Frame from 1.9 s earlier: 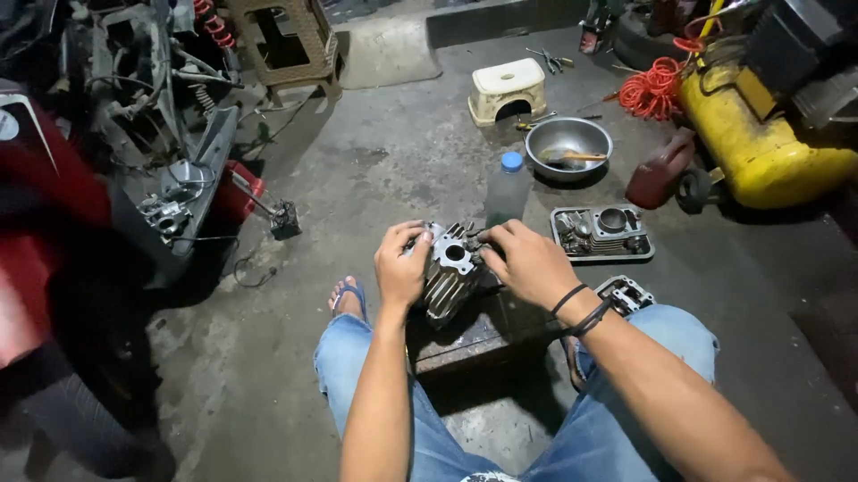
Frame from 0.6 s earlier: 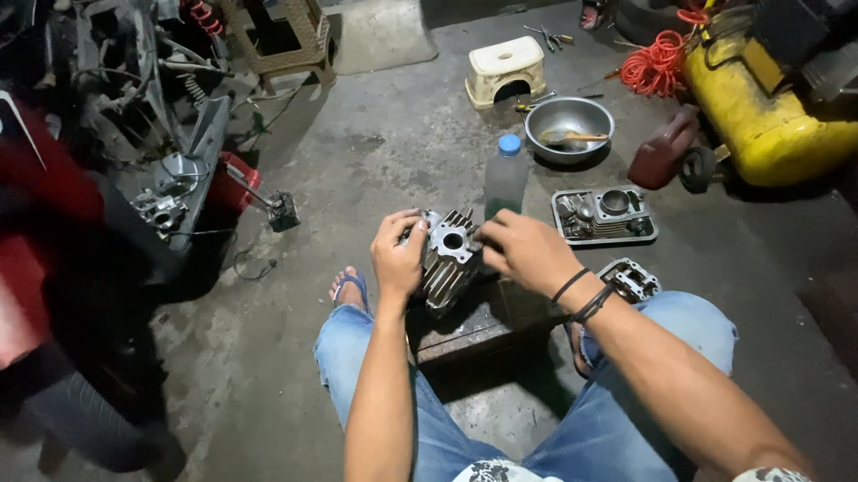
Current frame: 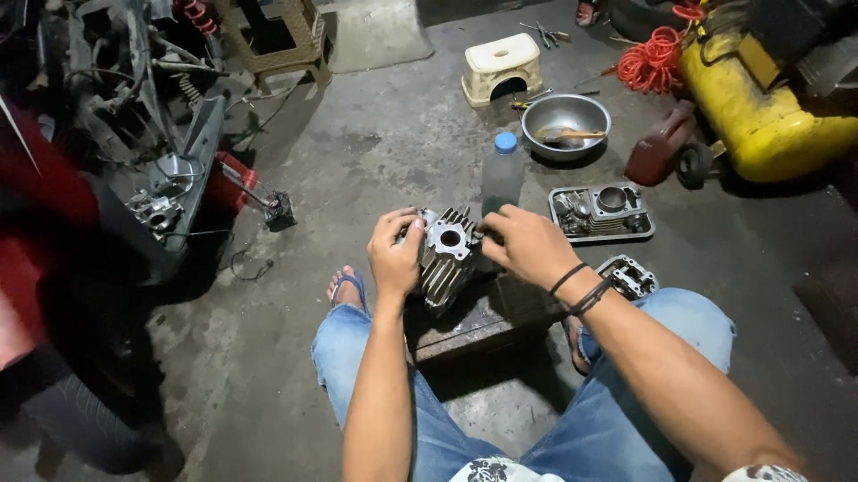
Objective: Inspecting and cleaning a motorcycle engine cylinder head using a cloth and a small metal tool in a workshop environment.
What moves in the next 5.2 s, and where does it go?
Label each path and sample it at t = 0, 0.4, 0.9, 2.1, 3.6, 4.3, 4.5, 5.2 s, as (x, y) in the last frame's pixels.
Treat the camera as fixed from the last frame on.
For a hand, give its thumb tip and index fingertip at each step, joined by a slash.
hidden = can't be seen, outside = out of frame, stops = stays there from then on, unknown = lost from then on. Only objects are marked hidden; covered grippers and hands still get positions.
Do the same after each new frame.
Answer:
dirty grey cloth: (481, 233) (495, 208) (481, 221) (479, 214) (476, 214) (477, 216) (475, 223) (470, 221)
right hand: (483, 237)/(490, 234) (500, 214)/(501, 204) (484, 223)/(492, 216) (481, 223)/(491, 217) (481, 222)/(492, 215) (483, 223)/(491, 219) (477, 228)/(485, 225) (475, 232)/(479, 227)

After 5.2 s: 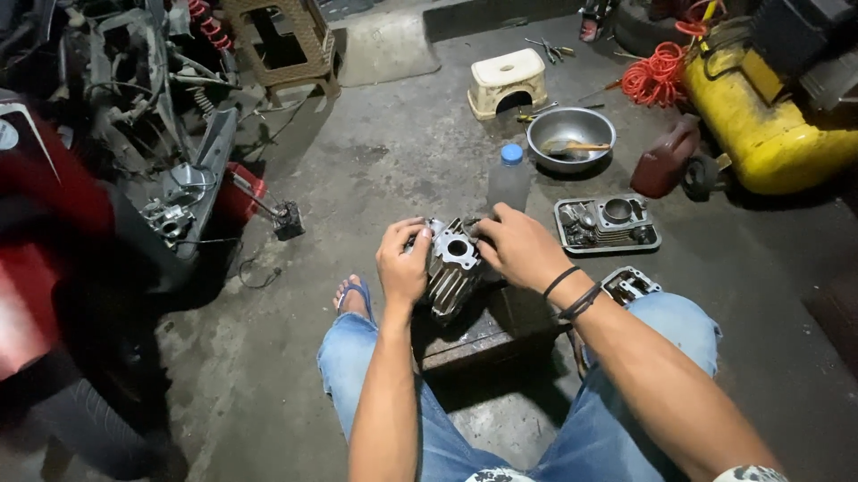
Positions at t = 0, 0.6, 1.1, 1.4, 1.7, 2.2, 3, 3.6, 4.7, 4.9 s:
dirty grey cloth: (476, 230) (462, 227) (474, 222) (471, 221) (459, 232) (460, 238) (468, 239) hidden (511, 218) (500, 223)
left hand: (427, 229)/(428, 232) (427, 230)/(429, 232) (425, 231)/(427, 233) (427, 231)/(427, 233) (425, 230)/(427, 232) (424, 230)/(428, 232) (425, 230)/(428, 234) (427, 230)/(428, 233) (433, 244)/(406, 221) (474, 286)/(392, 226)
right hand: (481, 241)/(485, 236) (473, 239)/(476, 227) (478, 230)/(481, 221) (480, 228)/(482, 223) (468, 241)/(468, 234) (474, 246)/(465, 236) (491, 250)/(481, 238) (450, 258)/(468, 257) (495, 223)/(525, 223) (504, 238)/(508, 215)

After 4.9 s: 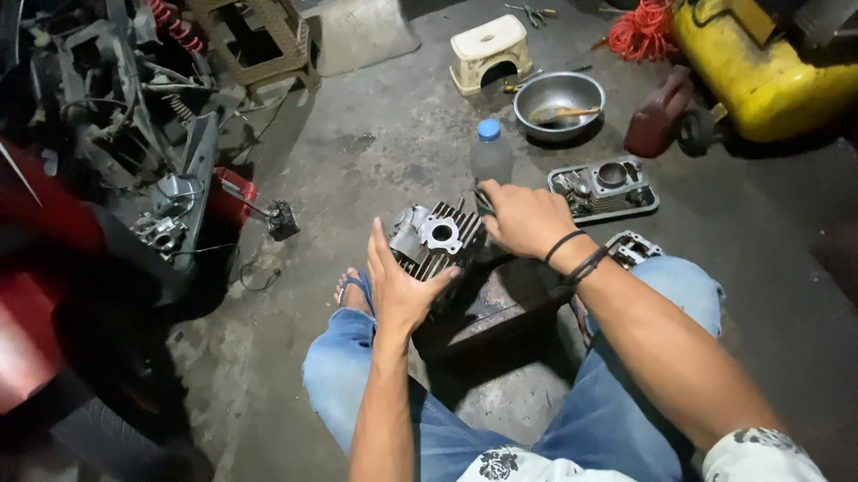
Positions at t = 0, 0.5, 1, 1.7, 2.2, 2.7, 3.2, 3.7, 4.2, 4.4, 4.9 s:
finned metal cylinder head: (440, 248) (430, 240) (410, 234) (377, 217) (367, 219) stops
dirty grey cloth: (483, 202) (473, 214) (454, 206) (493, 204) (489, 213) (485, 217) (490, 228) (494, 244) (496, 250) (490, 241) (486, 226)
left hand: (460, 270)/(371, 218) (441, 267)/(374, 214) (399, 235)/(358, 214) (338, 211)/(346, 227) (325, 209)/(353, 227) (324, 207)/(352, 228) (325, 208)/(352, 226) (324, 208)/(352, 230) (325, 202)/(349, 224) stops
right hand: (487, 217)/(490, 194) (472, 229)/(471, 198) (441, 218)/(450, 192) (488, 214)/(487, 189) (484, 219)/(482, 197) (481, 225)/(479, 203) (483, 235)/(482, 213) (487, 250)/(486, 229) (494, 246)/(493, 232) (491, 244)/(494, 233) (489, 232)/(485, 218)

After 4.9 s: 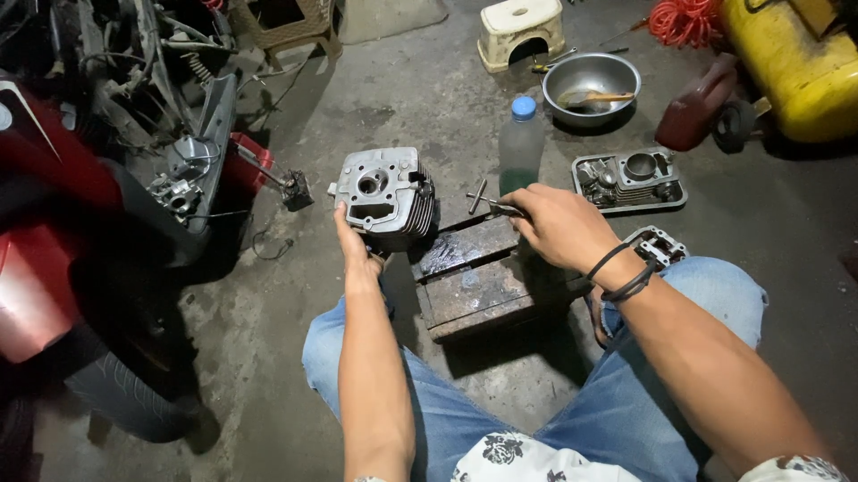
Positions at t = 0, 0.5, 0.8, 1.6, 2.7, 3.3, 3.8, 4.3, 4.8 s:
finned metal cylinder head: (385, 195) (382, 197) (378, 196) (377, 198) (414, 198) (405, 194) (393, 195) stops
left hand: (342, 173)/(366, 201) (341, 182)/(354, 241) (332, 182)/(356, 224) (332, 184)/(351, 233) (388, 206)/(364, 212) (374, 203)/(359, 224) (357, 203)/(354, 227) stops

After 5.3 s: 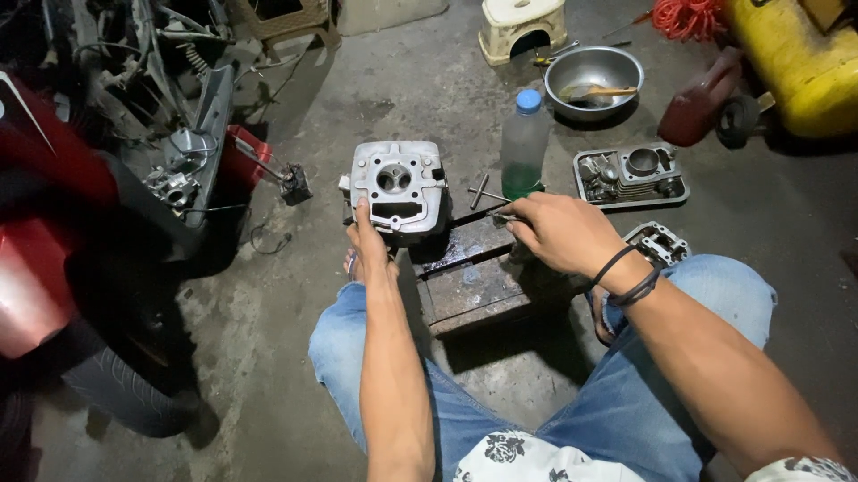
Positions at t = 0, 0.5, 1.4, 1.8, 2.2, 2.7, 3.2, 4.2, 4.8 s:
finned metal cylinder head: (397, 189) (414, 190) (461, 206) (464, 210) (464, 213) (464, 212) (462, 214) (458, 200) (458, 200)
dirty grey cloth: (511, 221) (514, 261) (504, 277) (508, 280) (507, 278) (509, 278) (502, 253) (522, 233) (529, 216)
left hand: (363, 197)/(359, 219) (385, 197)/(359, 215) (464, 226)/(418, 184) (464, 238)/(422, 185) (465, 248)/(420, 190) (441, 204)/(413, 174) (435, 201)/(416, 184) (479, 228)/(450, 194) (524, 236)/(523, 233)
right hand: (514, 225)/(511, 215) (514, 251)/(515, 245) (507, 275)/(512, 268) (511, 277)/(513, 272) (510, 278)/(510, 271) (515, 280)/(513, 273) (513, 262)/(515, 246) (528, 207)/(527, 198) (542, 186)/(537, 181)

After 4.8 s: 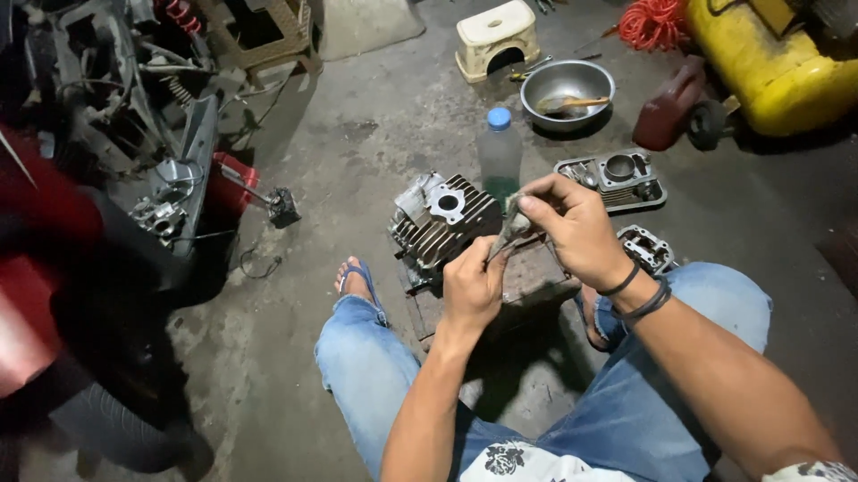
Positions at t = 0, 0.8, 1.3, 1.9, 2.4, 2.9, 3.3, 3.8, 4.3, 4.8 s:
dirty grey cloth: (511, 228) (595, 177) (590, 178) (488, 226) (488, 232) (498, 205) (516, 144) (506, 120) (510, 251) (520, 200)
left hand: (507, 248)/(506, 245) (506, 253)/(490, 275) (451, 257)/(441, 288) (369, 244)/(359, 246) (343, 273)/(406, 248) (476, 247)/(449, 211) (483, 183)/(479, 168) (484, 142)/(473, 142) (488, 271)/(467, 278) (493, 257)/(487, 247)
right hand: (521, 199)/(516, 195) (656, 114)/(658, 114) (706, 97)/(703, 92) (554, 186)/(554, 175) (542, 195)/(534, 183) (562, 162)/(557, 147) (546, 105)/(541, 92) (527, 93)/(525, 84) (526, 235)/(539, 248) (546, 175)/(524, 184)

